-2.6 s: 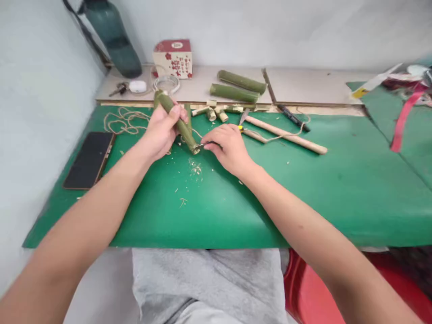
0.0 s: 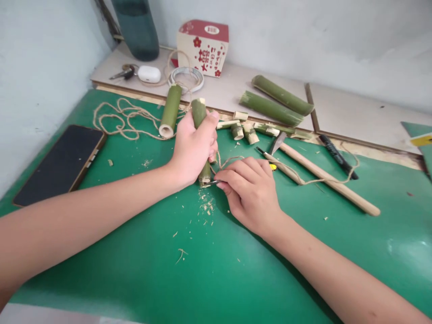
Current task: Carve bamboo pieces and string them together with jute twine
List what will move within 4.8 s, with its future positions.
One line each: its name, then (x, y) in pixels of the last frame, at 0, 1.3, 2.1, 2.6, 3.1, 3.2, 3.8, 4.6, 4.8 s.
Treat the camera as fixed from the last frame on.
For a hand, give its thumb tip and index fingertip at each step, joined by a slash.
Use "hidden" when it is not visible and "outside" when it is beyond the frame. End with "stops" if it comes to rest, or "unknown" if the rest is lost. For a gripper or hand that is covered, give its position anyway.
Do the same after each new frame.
green bamboo tube with a carved end: (202, 143) (204, 141) (202, 142) (203, 141) (205, 138) (208, 138) (202, 140) (214, 135) (210, 136)
left hand: (229, 107)/(209, 123) (230, 111)/(212, 122) (228, 108)/(210, 121) (233, 110)/(212, 121) (237, 113)/(216, 124) (244, 115)/(221, 127) (244, 123)/(215, 153) (247, 139)/(224, 158) (255, 138)/(221, 156)
right hand: (220, 179)/(215, 181) (220, 178)/(214, 180) (219, 177)/(214, 178) (220, 178)/(215, 180) (217, 180)/(216, 181) (219, 181)/(218, 185) (225, 180)/(221, 190) (224, 177)/(218, 188) (220, 176)/(217, 186)

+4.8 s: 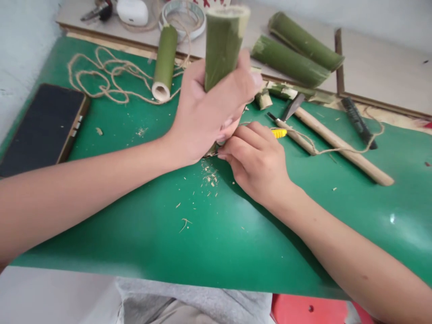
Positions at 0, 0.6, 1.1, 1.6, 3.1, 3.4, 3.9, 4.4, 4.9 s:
green bamboo tube with a carved end: (219, 76) (214, 75) (211, 85) (215, 90) (203, 93) (207, 92) (208, 92) (205, 92) (204, 86)
yellow utility knife: (247, 145) (249, 144) (252, 144) (253, 143) (250, 135) (248, 138) (250, 137) (256, 140) (252, 143)
left hand: (285, 73)/(233, 109) (267, 70)/(228, 102) (253, 55)/(221, 93) (260, 54)/(225, 84) (245, 40)/(210, 79) (255, 43)/(216, 79) (252, 36)/(213, 78) (241, 27)/(221, 76) (263, 12)/(216, 78)
right hand: (227, 145)/(222, 157) (230, 142)/(223, 156) (231, 143)/(226, 157) (231, 144)/(225, 155) (225, 140)/(224, 146) (223, 144)/(221, 153) (225, 140)/(224, 149) (231, 142)/(231, 151) (226, 144)/(226, 150)

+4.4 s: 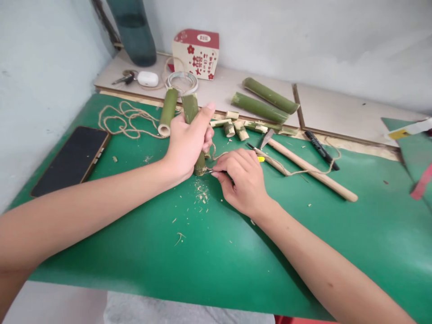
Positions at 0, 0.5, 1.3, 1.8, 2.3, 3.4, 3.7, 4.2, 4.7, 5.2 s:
left hand: (216, 101)/(205, 125) (225, 98)/(201, 128) (230, 97)/(203, 124) (229, 98)/(200, 124) (227, 105)/(203, 127) (226, 106)/(200, 122) (231, 108)/(205, 128) (230, 108)/(204, 129) (221, 112)/(201, 127) (218, 113)/(198, 124)

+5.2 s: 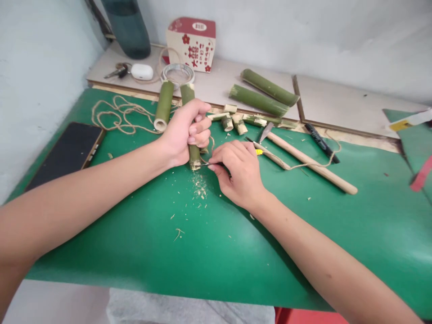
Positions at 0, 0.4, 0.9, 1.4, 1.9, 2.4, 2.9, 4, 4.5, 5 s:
left hand: (214, 104)/(193, 116) (210, 105)/(195, 119) (215, 108)/(196, 124) (225, 112)/(199, 125) (218, 108)/(199, 126) (216, 107)/(196, 124) (222, 109)/(203, 127) (213, 106)/(197, 124) stops

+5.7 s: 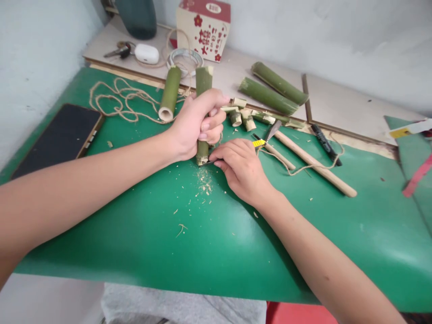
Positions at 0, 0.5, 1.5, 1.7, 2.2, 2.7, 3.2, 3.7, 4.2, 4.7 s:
yellow utility knife: (236, 152) (237, 153) (239, 154) (239, 153) (240, 154) (239, 153) (244, 156) (240, 155) stops
left hand: (228, 94)/(210, 113) (229, 95)/(209, 113) (235, 92)/(212, 115) (233, 97)/(211, 114) (245, 97)/(213, 118) (231, 98)/(213, 105) (232, 51)/(218, 87) (212, 62)/(207, 87) (208, 51)/(203, 92) (215, 10)/(214, 97)
right hand: (217, 159)/(209, 163) (222, 157)/(214, 162) (222, 155)/(214, 162) (220, 155)/(214, 161) (221, 155)/(216, 164) (225, 157)/(220, 165) (232, 158)/(224, 162) (221, 155)/(210, 156) (216, 159)/(207, 159) (218, 158)/(208, 161)

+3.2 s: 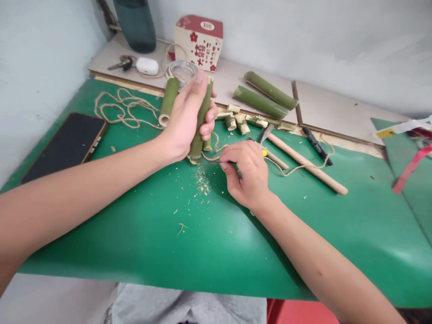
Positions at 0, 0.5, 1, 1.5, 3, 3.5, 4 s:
green bamboo tube with a carved end: (202, 121) (199, 127) (193, 124) (200, 118) (197, 121) (195, 121) (205, 124)
left hand: (222, 68)/(211, 97) (206, 75)/(202, 97) (201, 67)/(199, 100) (205, 39)/(208, 106) (196, 59)/(203, 112) (190, 51)/(198, 105) (225, 67)/(213, 117)
right hand: (227, 160)/(220, 163) (217, 157)/(206, 159) (213, 161)/(204, 161) (214, 160)/(205, 163) (215, 158)/(209, 167) stops

